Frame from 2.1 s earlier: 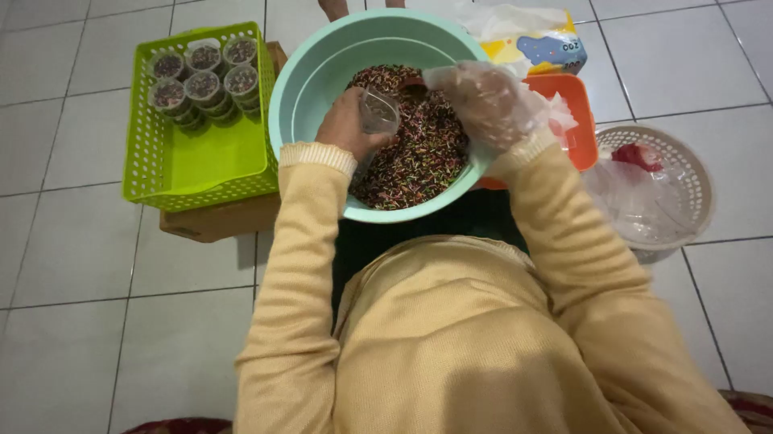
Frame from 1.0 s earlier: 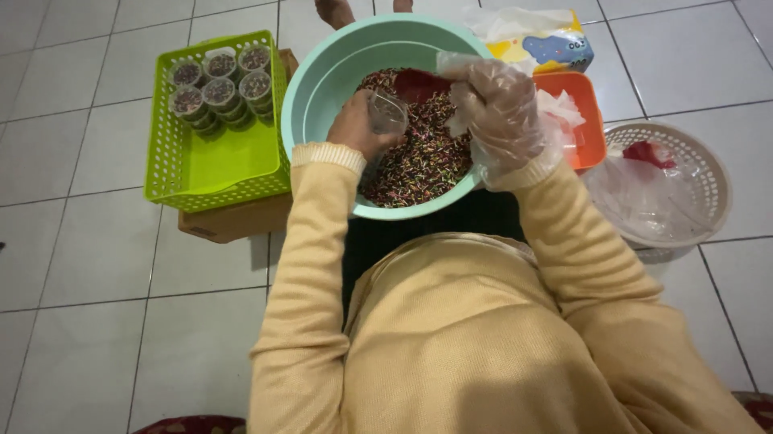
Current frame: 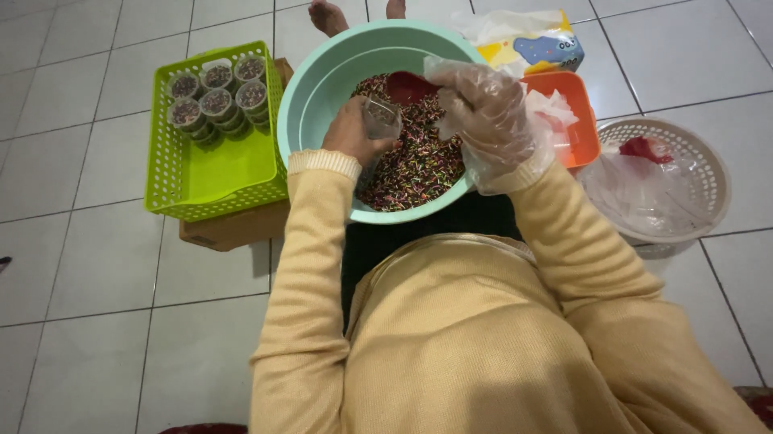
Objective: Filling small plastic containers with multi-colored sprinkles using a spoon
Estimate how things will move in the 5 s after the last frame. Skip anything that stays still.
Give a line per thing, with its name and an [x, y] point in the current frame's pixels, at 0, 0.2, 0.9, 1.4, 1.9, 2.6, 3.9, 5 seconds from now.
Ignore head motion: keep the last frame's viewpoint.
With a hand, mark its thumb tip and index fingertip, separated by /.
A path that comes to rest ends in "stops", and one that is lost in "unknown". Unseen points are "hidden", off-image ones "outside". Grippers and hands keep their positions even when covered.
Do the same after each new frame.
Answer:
dark red plastic spoon: [417, 86] [455, 84] [441, 92] [433, 86] [434, 90] [437, 80] [420, 105] [419, 81]
right hand: [446, 83]/[430, 76] [481, 70]/[461, 73] [470, 80]/[444, 84] [464, 73]/[449, 75] [461, 84]/[438, 82] [464, 72]/[446, 70] [447, 109]/[425, 110] [452, 74]/[435, 82]

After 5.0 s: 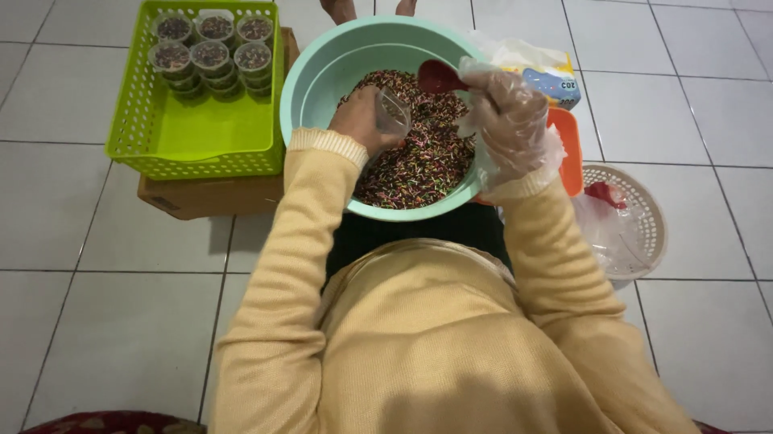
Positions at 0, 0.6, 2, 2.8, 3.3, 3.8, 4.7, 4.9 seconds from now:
dark red plastic spoon: [447, 78] [456, 89] [436, 90] [461, 90] [453, 66] [452, 74] [423, 140] [413, 156]
left hand: [400, 143]/[381, 101] [402, 146]/[380, 104] [402, 146]/[382, 102] [400, 145]/[381, 97] [401, 142]/[383, 99] [394, 138]/[374, 91] stops
right hand: [479, 79]/[463, 82] [488, 89]/[475, 84] [470, 96]/[458, 85] [495, 78]/[484, 88] [486, 59]/[465, 55] [476, 69]/[466, 57] [452, 132]/[444, 116] [438, 131]/[430, 129]

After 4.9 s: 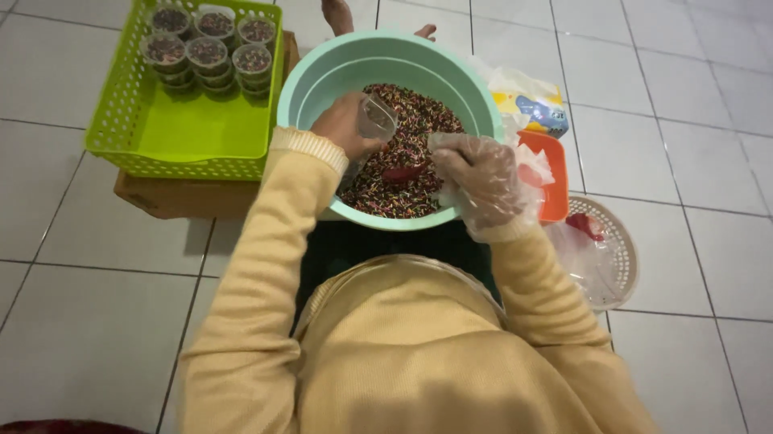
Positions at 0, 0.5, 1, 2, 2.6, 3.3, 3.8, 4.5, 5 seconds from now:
dark red plastic spoon: [408, 172] [429, 129] [466, 128] [466, 110] [459, 102] [443, 98] [460, 111] [456, 96] [457, 102]
right hand: [435, 150]/[427, 147] [467, 105]/[465, 111] [501, 109]/[488, 115] [506, 105]/[491, 106] [488, 96]/[479, 95] [480, 98]/[455, 89] [490, 101]/[475, 111] [489, 87]/[477, 94] [487, 91]/[478, 96]

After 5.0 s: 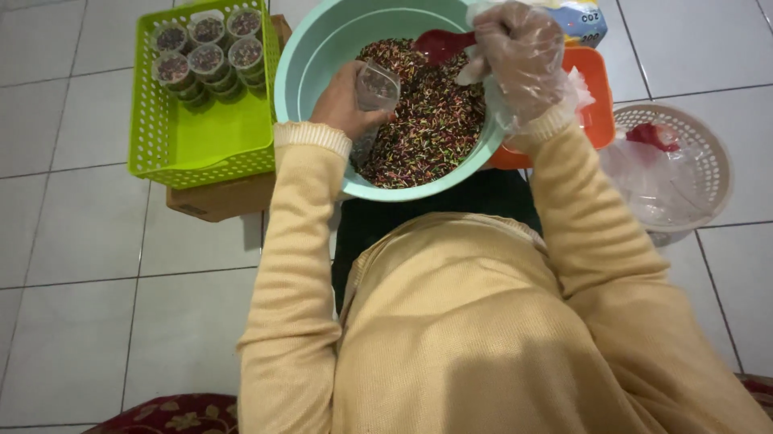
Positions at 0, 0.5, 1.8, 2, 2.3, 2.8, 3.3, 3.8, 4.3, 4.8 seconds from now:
dark red plastic spoon: [449, 45] [452, 46] [441, 40] [433, 51] [442, 50] [453, 48] [444, 59] [433, 24] [439, 52] [457, 61]
right hand: [481, 21]/[471, 30] [481, 19]/[465, 26] [471, 35]/[450, 35] [455, 47]/[438, 51] [477, 26]/[462, 39] [487, 25]/[461, 29] [481, 40]/[469, 48] [468, 12]/[453, 17] [486, 38]/[463, 42] [469, 56]/[459, 51]

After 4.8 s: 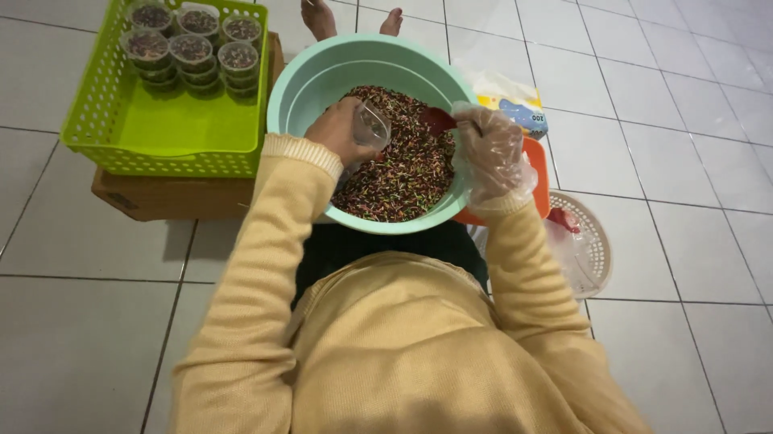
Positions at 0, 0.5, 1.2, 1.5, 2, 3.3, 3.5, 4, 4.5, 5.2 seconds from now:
dark red plastic spoon: [441, 119] [439, 117] [431, 117] [435, 118] [424, 103] [427, 115] [434, 115] [431, 113] [438, 116] [424, 103]
right hand: [452, 118]/[445, 112] [475, 116]/[463, 116] [455, 120]/[438, 113] [471, 120]/[456, 121] [454, 116]/[444, 108] [450, 112]/[434, 109] [463, 110]/[454, 112] [468, 117]/[457, 113] [464, 113]/[449, 110] [450, 117]/[443, 105]

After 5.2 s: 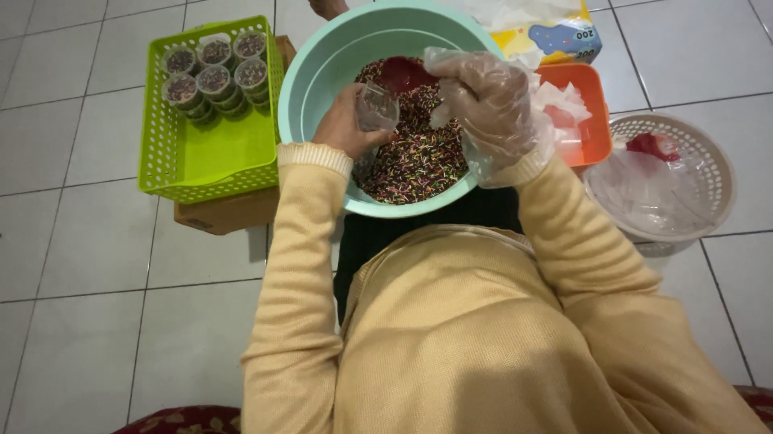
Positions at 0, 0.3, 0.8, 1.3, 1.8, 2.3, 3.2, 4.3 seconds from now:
dark red plastic spoon: [412, 74] [435, 79] [417, 73] [445, 82] [424, 72] [442, 70] [442, 76] [449, 86]
right hand: [447, 79]/[431, 71] [459, 70]/[435, 76] [453, 70]/[434, 72] [474, 68]/[453, 67] [461, 63]/[442, 62] [463, 65]/[439, 67] [467, 55]/[445, 62] [474, 73]/[458, 75]

